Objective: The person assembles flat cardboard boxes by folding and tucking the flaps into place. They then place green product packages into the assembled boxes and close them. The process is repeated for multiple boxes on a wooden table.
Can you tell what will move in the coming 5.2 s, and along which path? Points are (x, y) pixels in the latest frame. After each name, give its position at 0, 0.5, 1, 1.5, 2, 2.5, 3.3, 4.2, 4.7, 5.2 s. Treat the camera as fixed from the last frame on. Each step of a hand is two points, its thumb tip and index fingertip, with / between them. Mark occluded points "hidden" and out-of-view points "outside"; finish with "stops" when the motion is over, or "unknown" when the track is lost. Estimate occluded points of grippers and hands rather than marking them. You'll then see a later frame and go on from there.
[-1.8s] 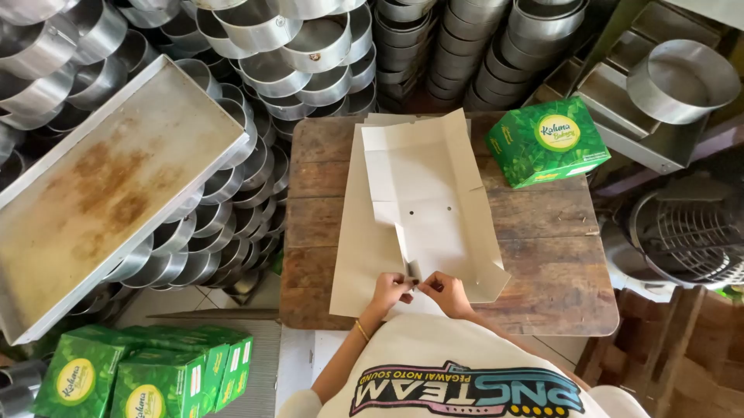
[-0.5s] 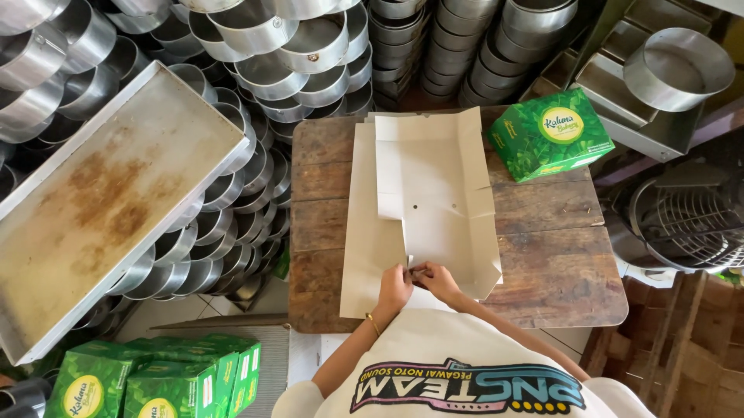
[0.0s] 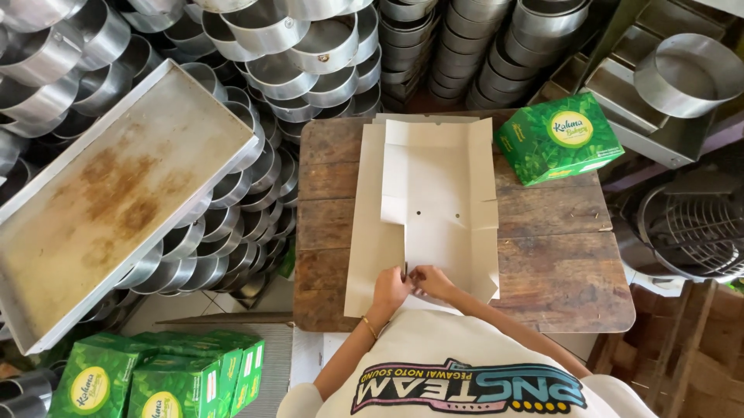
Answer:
green bakery cardboard box with white inside: (439, 209) (440, 211) (427, 214) (409, 208) (411, 220) (407, 228) (398, 223) (390, 218) (392, 218) (405, 201)
left hand: (410, 278)/(403, 280) (404, 274)/(398, 269) (383, 269)/(379, 259) (435, 296)/(424, 288) (444, 288)/(443, 295) (450, 295)/(442, 306) (441, 295)/(429, 299) (434, 296)/(414, 276) (431, 292)/(423, 295) (438, 218)/(424, 210)
right hand: (414, 281)/(409, 280) (437, 276)/(439, 260) (468, 268)/(468, 277) (448, 264)/(436, 279) (450, 290)/(448, 297) (446, 299)/(446, 306) (440, 299)/(443, 301) (447, 273)/(441, 275) (437, 271)/(435, 268) (426, 255)/(441, 221)

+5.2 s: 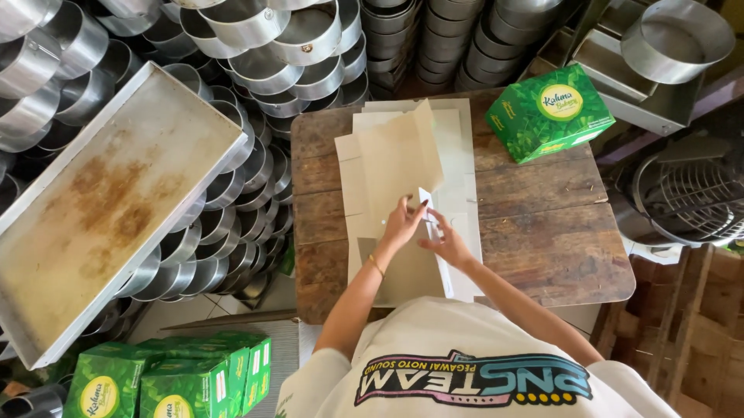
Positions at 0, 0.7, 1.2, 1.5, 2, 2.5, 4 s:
green bakery cardboard box with white inside: (393, 192) (405, 205) (405, 205) (405, 208) (417, 205) (419, 207) (447, 204)
left hand: (427, 206)/(412, 199) (431, 237)/(437, 227) (434, 258)/(437, 232) (438, 258)/(438, 238) (437, 258)/(435, 235) (440, 258)/(437, 240) (396, 237)/(379, 222)
right hand: (417, 243)/(430, 208) (442, 236)/(447, 241) (444, 236)/(440, 238) (448, 242)/(441, 243) (448, 245)/(442, 249) (442, 245)/(438, 248) (443, 246)/(449, 248)

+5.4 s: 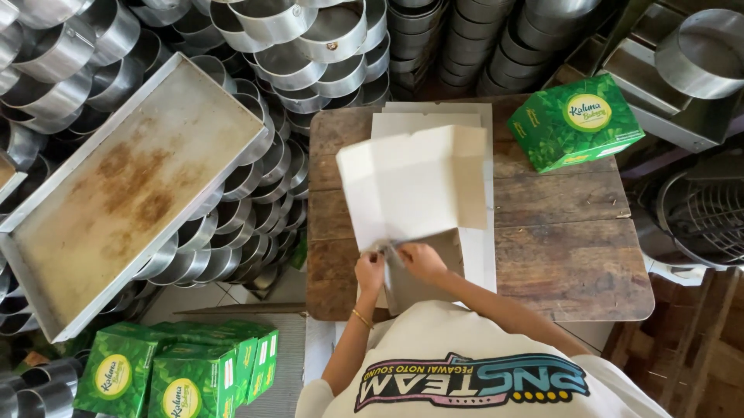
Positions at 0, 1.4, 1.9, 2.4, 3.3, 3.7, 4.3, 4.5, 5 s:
green bakery cardboard box with white inside: (418, 215) (430, 215) (430, 218) (429, 216) (465, 226) (447, 225) (462, 220) (463, 219) (463, 234)
left hand: (380, 251)/(378, 254) (398, 250)/(393, 258) (398, 251)/(395, 256) (384, 247)/(383, 246) (393, 212)/(392, 221) (395, 217)/(394, 212) (411, 223)/(411, 219) stops
right hand: (399, 252)/(400, 251) (405, 250)/(406, 254) (405, 251)/(404, 254) (404, 252)/(404, 257) (404, 193)/(398, 185) (429, 202)/(426, 196) (421, 233)/(424, 231) (421, 232)/(421, 226) (432, 232)/(426, 225)

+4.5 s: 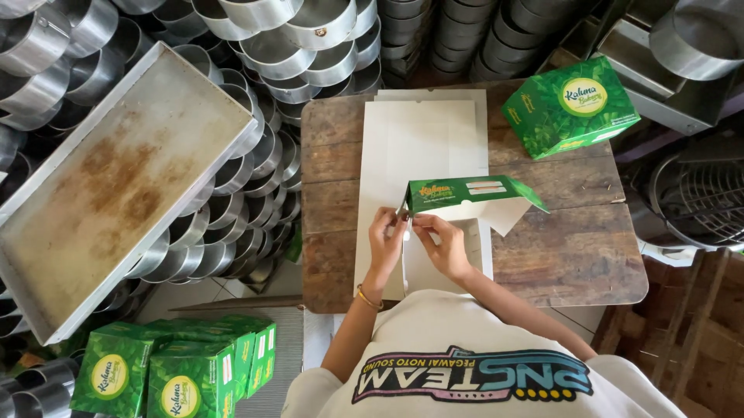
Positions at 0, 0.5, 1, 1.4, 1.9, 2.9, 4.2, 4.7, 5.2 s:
green bakery cardboard box with white inside: (459, 214) (460, 228) (450, 227) (417, 217) (412, 223) (410, 221) (408, 216) (402, 216) (418, 224)
left hand: (406, 219)/(407, 217) (411, 222)/(405, 218) (399, 215)/(396, 220) (361, 199)/(357, 199) (349, 195)/(345, 185) (391, 215)/(391, 207) (437, 232)/(431, 211) (443, 226)/(443, 213) (406, 262)/(410, 254)
right hand: (418, 228)/(418, 222) (429, 227)/(422, 220) (445, 223)/(448, 219) (462, 210)/(484, 202) (456, 211)/(445, 197) (462, 211)/(459, 198) (452, 230)/(453, 222) (446, 233)/(449, 219) (460, 214)/(465, 207)

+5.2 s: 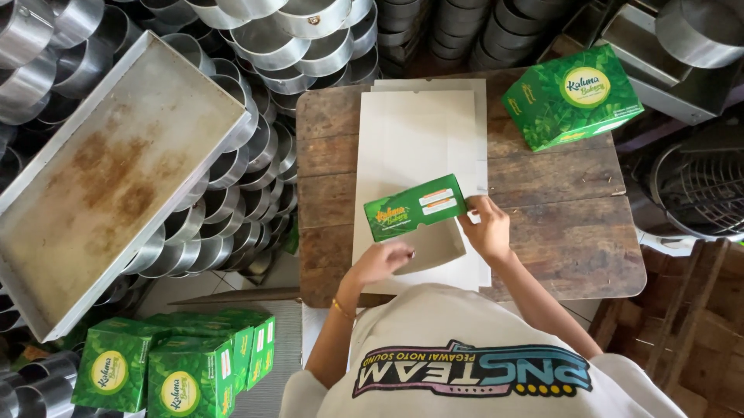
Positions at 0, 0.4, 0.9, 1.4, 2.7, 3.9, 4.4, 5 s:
green bakery cardboard box with white inside: (418, 221) (423, 220) (414, 235) (415, 242) (534, 208) (574, 178) (575, 180) (579, 171)
left hand: (406, 258)/(410, 250) (389, 264)/(380, 239) (349, 239)/(369, 227) (382, 253)/(373, 250) (401, 320)/(399, 319) (450, 339)/(456, 331) (446, 341)/(441, 333) (454, 316)/(456, 303)
right hand: (461, 211)/(467, 203) (455, 211)/(456, 203) (458, 221)/(444, 204) (460, 234)/(451, 210) (566, 228)/(571, 225) (595, 194)/(611, 203) (598, 196)/(621, 204) (535, 248)/(529, 239)

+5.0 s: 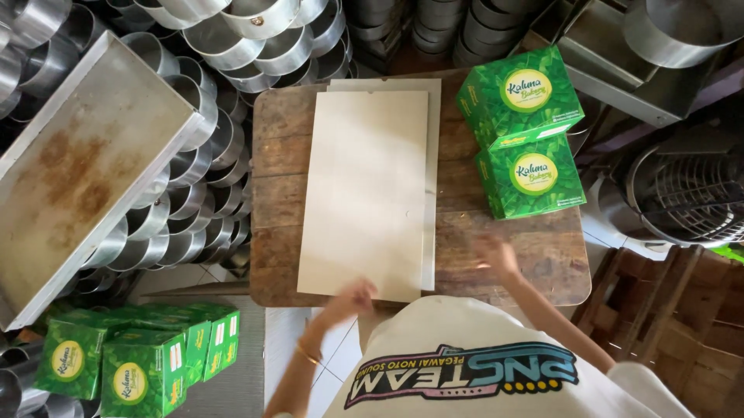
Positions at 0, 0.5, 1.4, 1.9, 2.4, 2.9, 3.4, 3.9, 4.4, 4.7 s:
flat white and green cardboard box blank: (366, 192) (366, 192) (366, 192) (358, 167) (363, 172) (368, 172) (368, 171) (356, 173) (400, 124) (442, 151)
left hand: (373, 312)/(376, 300) (264, 289)/(270, 286) (285, 242)/(298, 227) (343, 265)/(345, 250) (344, 265)/(347, 255) (354, 269)/(353, 260) (357, 272)/(356, 251) (300, 224)/(279, 202) (287, 189)/(283, 166) (294, 189)/(295, 165)
right hand: (478, 247)/(475, 237) (404, 258)/(423, 233) (349, 281)/(345, 249) (349, 267)/(354, 250) (344, 278)/(349, 248) (354, 274)/(358, 259) (375, 268)/(372, 255) (386, 240)/(365, 221) (414, 195)/(418, 195) (441, 222)/(440, 230)

